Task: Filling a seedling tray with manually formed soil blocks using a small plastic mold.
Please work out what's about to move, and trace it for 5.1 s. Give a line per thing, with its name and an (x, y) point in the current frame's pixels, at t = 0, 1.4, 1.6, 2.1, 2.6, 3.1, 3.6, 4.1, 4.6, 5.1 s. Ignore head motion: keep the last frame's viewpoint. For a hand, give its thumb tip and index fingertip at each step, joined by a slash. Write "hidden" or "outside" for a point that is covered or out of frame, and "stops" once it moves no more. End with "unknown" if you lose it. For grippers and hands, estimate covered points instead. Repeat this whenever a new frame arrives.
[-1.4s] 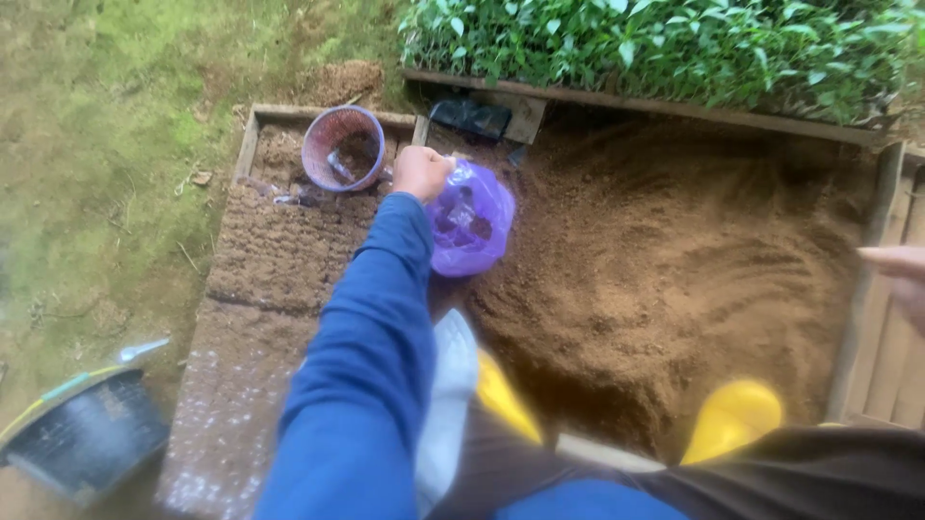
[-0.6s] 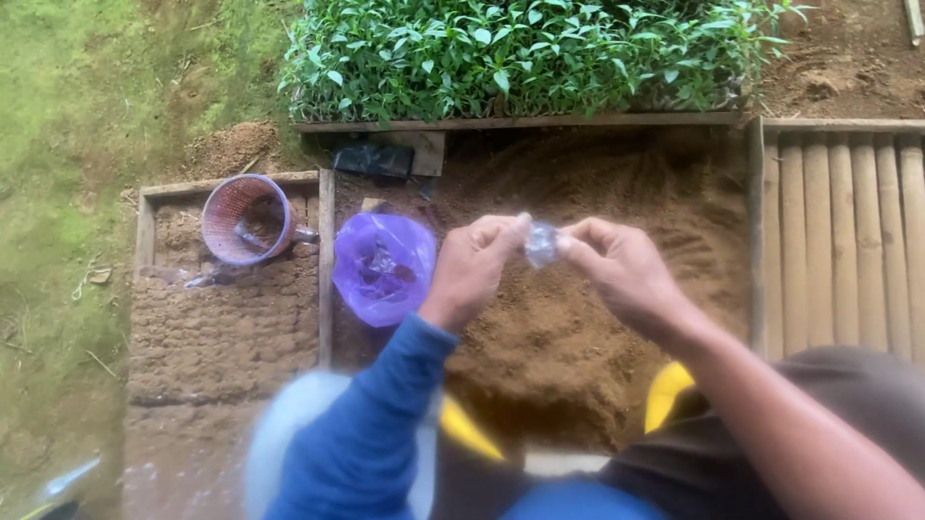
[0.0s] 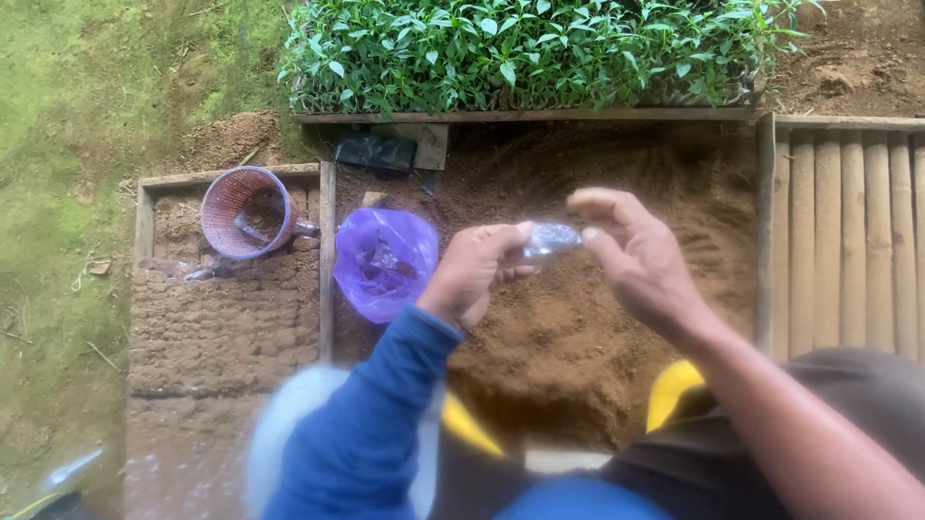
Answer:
left hand: (534, 231)/(542, 239) (541, 234)/(540, 238) (539, 235)/(543, 238) (552, 250)/(549, 247) (560, 254)/(557, 250) (542, 236)/(548, 239) (531, 227)/(535, 235) (529, 226)/(535, 235) (545, 233)/(547, 241) (542, 230)/(553, 215)
right hand: (590, 235)/(568, 210) (564, 241)/(559, 242) (562, 240)/(562, 251) (563, 236)/(560, 256) (572, 237)/(558, 259) (567, 239)/(563, 239) (568, 249)/(562, 252) (573, 256)/(563, 255) (561, 237)/(556, 240) (579, 221)/(575, 227)

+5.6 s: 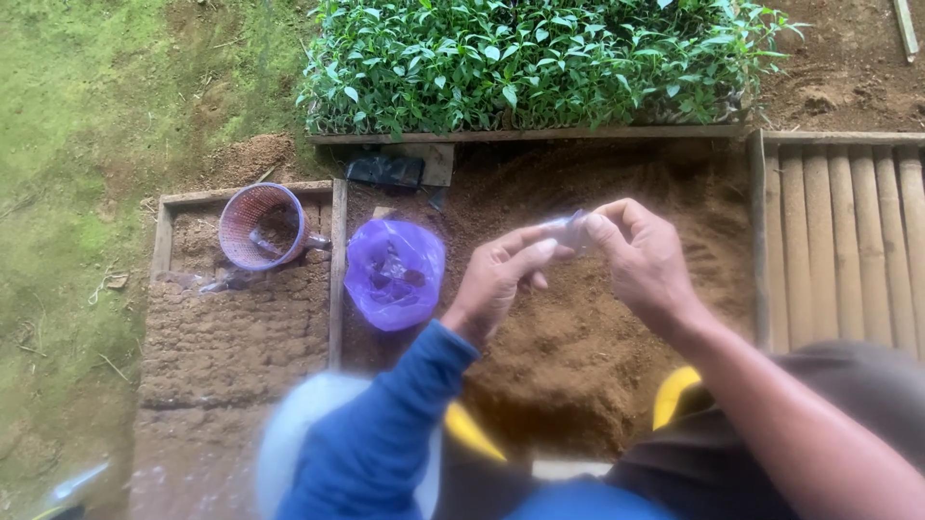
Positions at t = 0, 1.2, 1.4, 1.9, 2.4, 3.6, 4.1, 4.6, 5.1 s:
small clear plastic seedling sleeve: (568, 231) (554, 211) (504, 207) (478, 205) (510, 239) (542, 275) (532, 270) (520, 267) (529, 245)
left hand: (555, 241)/(564, 219) (529, 238)/(537, 200) (506, 243)/(502, 200) (490, 255)/(479, 205) (506, 288)/(515, 246) (533, 323)/(548, 299) (521, 315)/(538, 284) (514, 283)/(530, 255) (542, 273)/(519, 225)
right hand: (590, 215)/(581, 223) (588, 207)/(582, 201) (545, 261)/(546, 253) (518, 345)/(524, 334) (575, 251)/(557, 265) (563, 216)/(567, 255) (550, 250)/(524, 215) (519, 282)/(502, 269) (511, 269)/(515, 251)

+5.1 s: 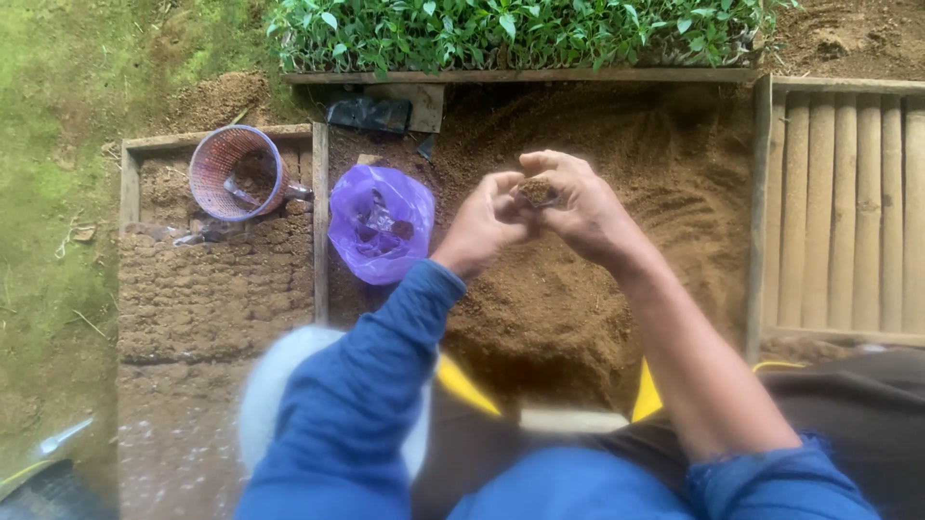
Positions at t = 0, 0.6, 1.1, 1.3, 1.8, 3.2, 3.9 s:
small clear plastic seedling sleeve: (533, 196) (534, 203) (531, 204) (528, 198) (525, 188) (542, 224) (524, 191)
left hand: (545, 227)/(522, 176) (553, 225)/(553, 190) (552, 216)/(548, 185) (554, 210)/(547, 182) (550, 212)/(543, 178) (565, 254)/(564, 233) (547, 214)/(544, 190)
right hand: (516, 221)/(520, 202) (559, 213)/(526, 185) (581, 194)/(523, 190) (588, 189)/(525, 190) (578, 193)/(556, 186) (581, 140)/(557, 178) (548, 176)/(508, 168)

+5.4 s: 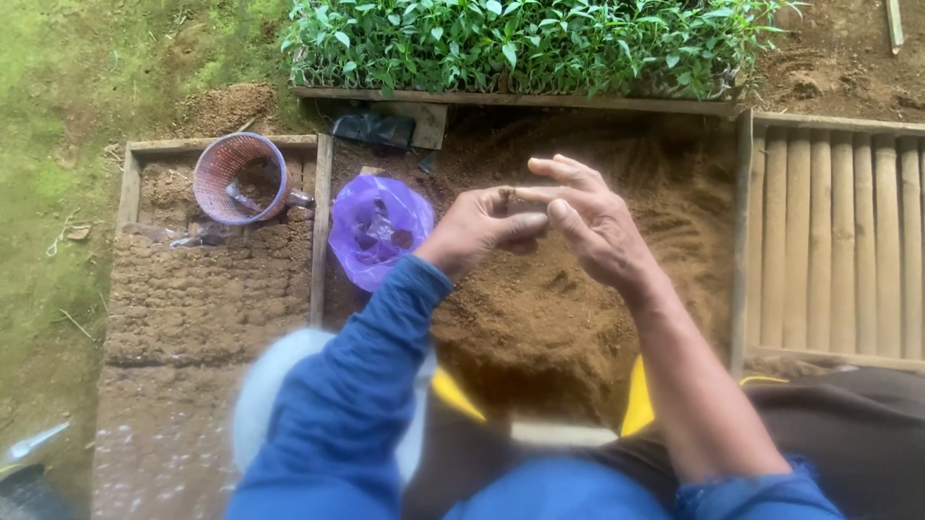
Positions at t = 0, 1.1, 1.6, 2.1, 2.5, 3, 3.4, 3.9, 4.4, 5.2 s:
small clear plastic seedling sleeve: (523, 211) (517, 201) outside outside outside outside outside outside outside outside
left hand: (550, 222)/(548, 197) (545, 233)/(530, 136) (513, 239)/(502, 179) (502, 266)/(492, 215) (512, 273)/(500, 223) (557, 278)/(533, 228) (544, 282)/(525, 235) (549, 285)/(529, 240) (543, 287)/(524, 242) (554, 290)/(532, 248)
right hand: (551, 206)/(519, 191) (556, 206)/(553, 182) outside outside outside outside outside outside outside outside

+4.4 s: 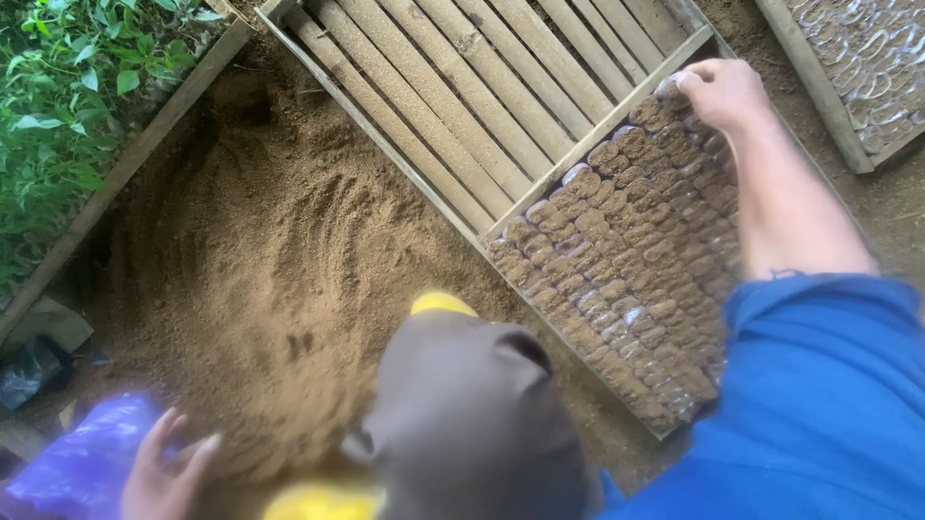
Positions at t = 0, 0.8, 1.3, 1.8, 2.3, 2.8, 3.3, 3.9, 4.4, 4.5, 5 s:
left hand: (220, 438)/(175, 406) (220, 441)/(180, 410) (224, 439)/(186, 411) (231, 440)/(194, 410) (231, 444)/(195, 414) (228, 456)/(191, 425) (228, 459)/(195, 428) (239, 449)/(205, 417) (253, 444)/(217, 408) (255, 443)/(221, 406) (259, 443)/(224, 405)
right hand: (679, 82)/(675, 83) (659, 109)/(666, 90) (688, 92)/(684, 74) (661, 93)/(681, 73) (706, 106)/(696, 58) (685, 93)/(689, 85) (720, 104)/(734, 124) (767, 153)/(758, 160) (795, 199)/(806, 214) (804, 205)/(812, 223) (812, 221)/(819, 230)

